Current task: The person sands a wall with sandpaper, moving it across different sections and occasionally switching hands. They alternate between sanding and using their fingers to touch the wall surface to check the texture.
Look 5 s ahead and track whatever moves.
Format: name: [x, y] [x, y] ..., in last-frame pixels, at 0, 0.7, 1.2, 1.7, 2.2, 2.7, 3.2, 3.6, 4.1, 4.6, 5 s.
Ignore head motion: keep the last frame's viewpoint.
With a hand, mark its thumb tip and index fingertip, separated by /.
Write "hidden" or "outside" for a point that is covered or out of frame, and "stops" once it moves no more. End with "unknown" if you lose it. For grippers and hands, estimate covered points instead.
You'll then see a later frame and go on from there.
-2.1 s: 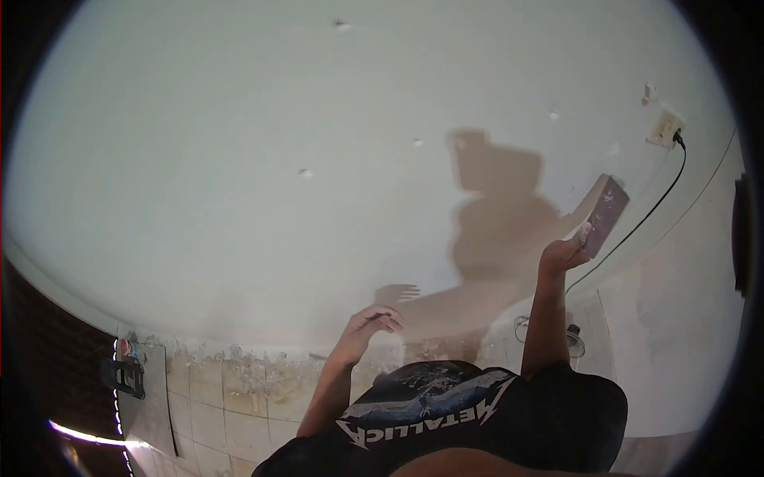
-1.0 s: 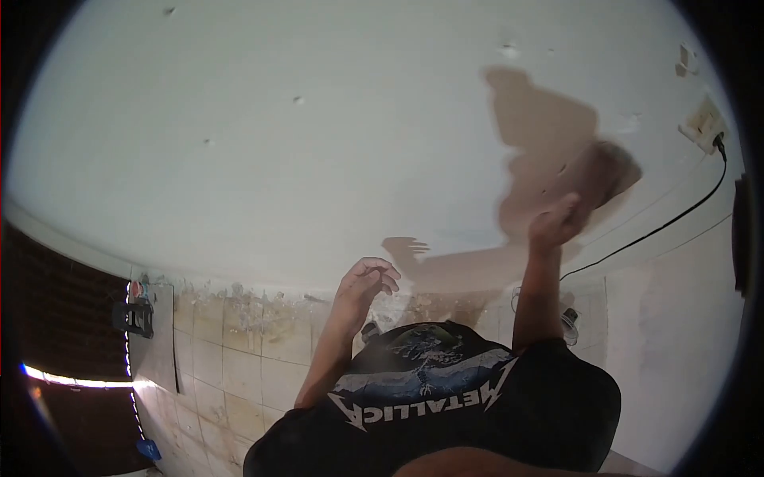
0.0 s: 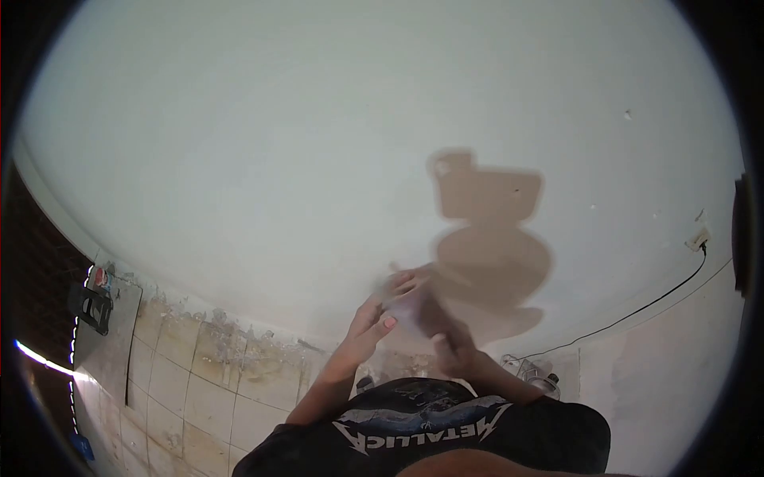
folded sheet of sandpaper: [420, 309] [369, 239] [354, 235] [504, 253] [522, 272] [509, 255] [368, 212] [326, 254] [440, 279] [475, 247] [503, 263]
left hand: [395, 320]/[411, 290] [373, 254]/[370, 231] [395, 249]/[373, 228] [522, 268]/[500, 235] [513, 283]/[538, 258] [499, 278]/[527, 250] [406, 244]/[376, 214] [357, 266]/[328, 243] [451, 305]/[438, 271] [504, 285]/[471, 235] [533, 285]/[491, 241]
right hand: [444, 331]/[433, 303] [448, 333]/[440, 326] [521, 347]/[512, 348] [563, 355]/[559, 352] [566, 354]/[563, 351] [539, 351]/[535, 348] [494, 349]/[488, 347] [497, 339]/[489, 341] [516, 336]/[508, 339] [540, 337]/[531, 339] [561, 329]/[554, 330]

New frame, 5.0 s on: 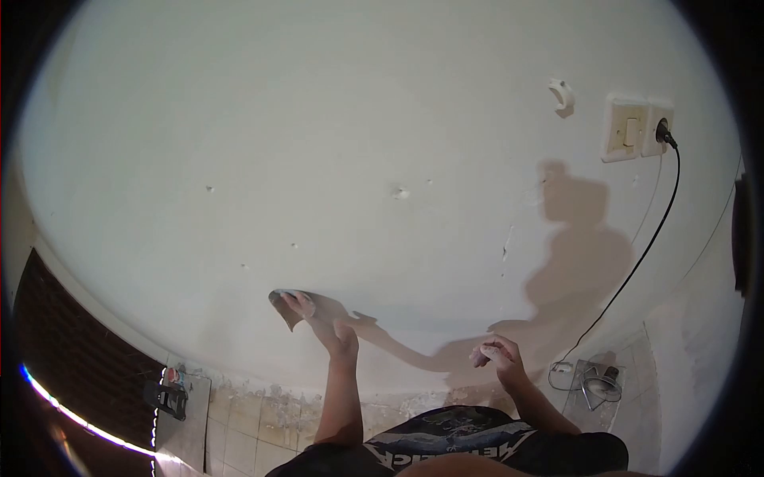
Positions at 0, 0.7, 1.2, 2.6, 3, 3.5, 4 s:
folded sheet of sandpaper: [294, 308] [325, 317] [250, 299] [317, 306] [240, 298] [330, 322] [361, 318]
left hand: [339, 320]/[294, 293] [342, 320]/[317, 312] [269, 308]/[258, 295] [332, 322]/[317, 302] [263, 303]/[257, 296] [350, 326]/[330, 313] [366, 335]/[367, 310]
right hand: [485, 348]/[478, 351] [481, 339]/[454, 353] [422, 345]/[407, 353] [431, 368]/[427, 369] [500, 359]/[495, 360] [512, 354]/[507, 355] [451, 374]/[447, 375]

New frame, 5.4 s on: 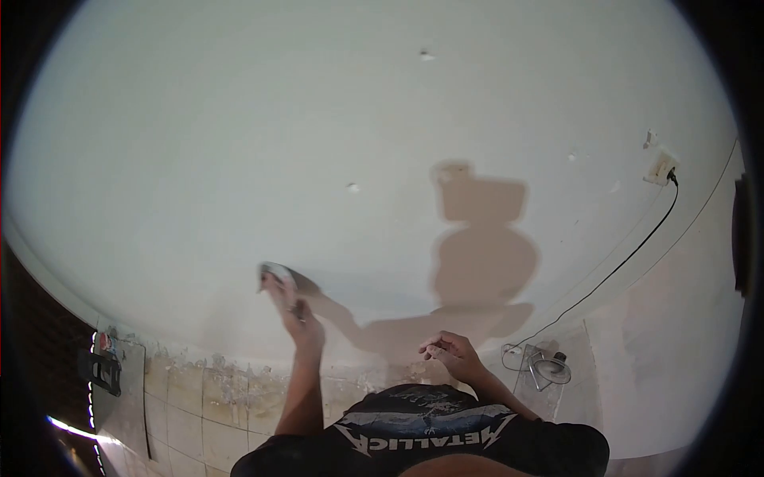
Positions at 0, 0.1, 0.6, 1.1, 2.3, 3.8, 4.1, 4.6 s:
folded sheet of sandpaper: [279, 285] [245, 272] [356, 265] [430, 285] [360, 289] [241, 263] [379, 263] [386, 236]
left hand: [296, 296]/[280, 272] [274, 282]/[254, 259] [378, 277]/[363, 249] [434, 290]/[428, 268] [370, 293]/[355, 274] [274, 268]/[259, 256] [395, 284]/[378, 258] [420, 264]/[400, 251]
right hand: [430, 349]/[426, 349] [439, 348]/[433, 348] [491, 338]/[484, 338] [521, 322]/[516, 322] [469, 355]/[461, 349] [502, 337]/[499, 324] [496, 353]/[491, 343] [521, 343]/[507, 337]

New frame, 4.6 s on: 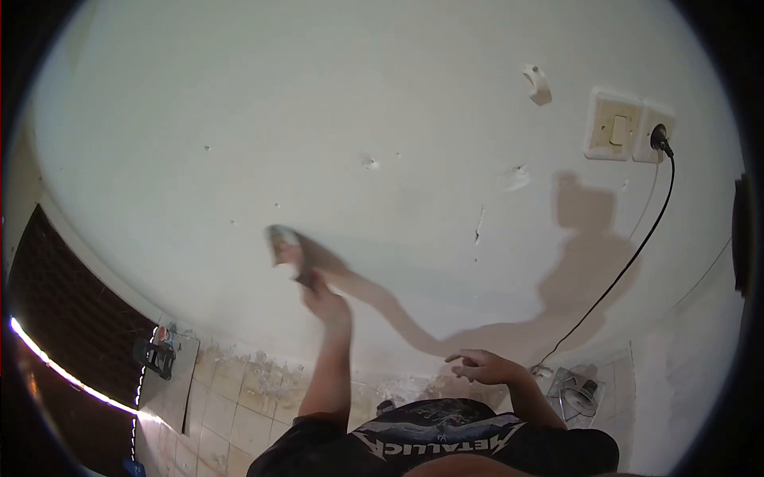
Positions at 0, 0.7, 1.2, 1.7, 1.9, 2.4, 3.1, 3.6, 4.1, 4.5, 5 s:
folded sheet of sandpaper: [290, 254] [470, 309] [443, 265] [499, 251] [418, 285] [427, 253] [362, 288] [450, 237] [476, 230] [427, 282] [434, 253]
left hand: [317, 277]/[312, 266] [457, 326]/[457, 322] [372, 354]/[383, 352] [325, 348]/[333, 338] [321, 348]/[329, 337] [345, 362]/[356, 352] [334, 365]/[342, 360] [353, 348]/[361, 344] [321, 331]/[329, 331] [323, 335]/[332, 334] [342, 341]/[351, 340]
right hand: [455, 371]/[450, 362] [471, 334]/[466, 299] [444, 283]/[439, 252] [467, 267]/[480, 247] [412, 291]/[422, 264] [406, 272]/[414, 243] [363, 302]/[361, 279] [422, 257]/[433, 229] [442, 241]/[459, 221] [412, 289]/[422, 266] [417, 266]/[426, 240]

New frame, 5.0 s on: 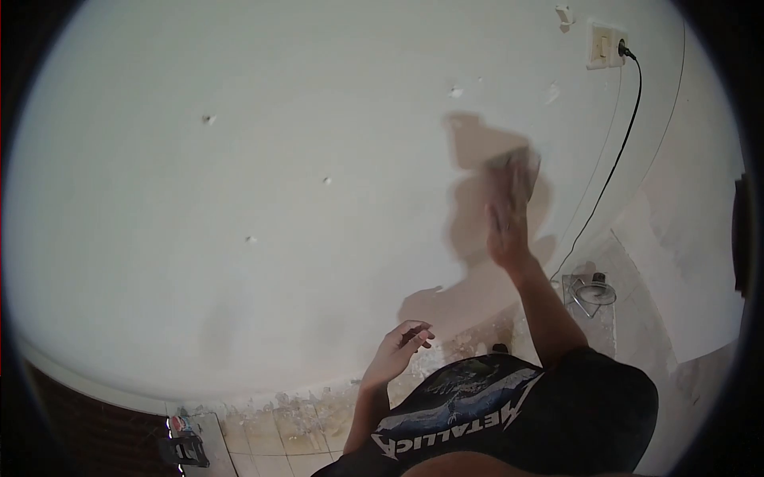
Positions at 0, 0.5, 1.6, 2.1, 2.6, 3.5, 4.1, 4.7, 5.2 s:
folded sheet of sandpaper: [512, 180] [588, 146] [565, 182] [497, 238] [508, 194] [573, 239] [562, 238] [587, 181] [540, 202]
left hand: [425, 332]/[429, 327] [471, 320]/[476, 312] [432, 333]/[435, 324] [417, 354]/[424, 346] [401, 364]/[410, 355] [467, 345]/[467, 325] [477, 295]/[477, 288] [556, 239]/[554, 234] [409, 289]/[405, 280]
right hand: [496, 202]/[498, 170] [569, 159]/[580, 133] [547, 193]/[551, 168] [486, 249]/[491, 220] [488, 223]/[490, 187] [555, 247]/[575, 226] [543, 250]/[553, 228] [573, 203]/[577, 176] [521, 224]/[520, 193]

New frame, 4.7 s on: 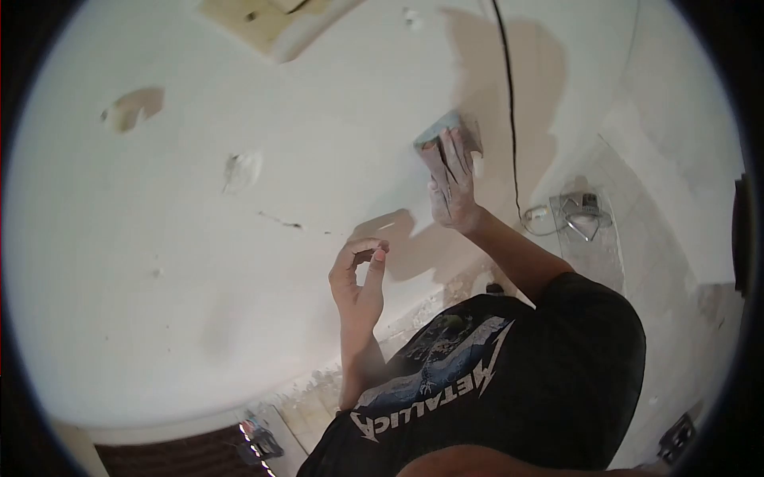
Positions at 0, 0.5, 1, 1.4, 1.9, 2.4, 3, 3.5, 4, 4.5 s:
folded sheet of sandpaper: [445, 147] [364, 208] [286, 252] [322, 199] [317, 283] [355, 327] [182, 371] [210, 273] [213, 307] [269, 293]
left hand: [378, 252]/[377, 245] [262, 318]/[257, 312] [285, 320]/[289, 315] [308, 334]/[309, 330] [325, 337]/[318, 319] [365, 337]/[353, 294] [202, 342]/[180, 339] [227, 253]/[202, 264] [229, 296]/[212, 292] [289, 285]/[258, 283]
right hand: [428, 184]/[424, 149] [354, 233]/[342, 204] [298, 268]/[272, 259] [322, 219]/[307, 189] [336, 302]/[310, 288] [366, 327]/[339, 324] [414, 262]/[396, 222] [441, 258]/[424, 245] [414, 267]/[409, 232] [412, 291]/[400, 265]

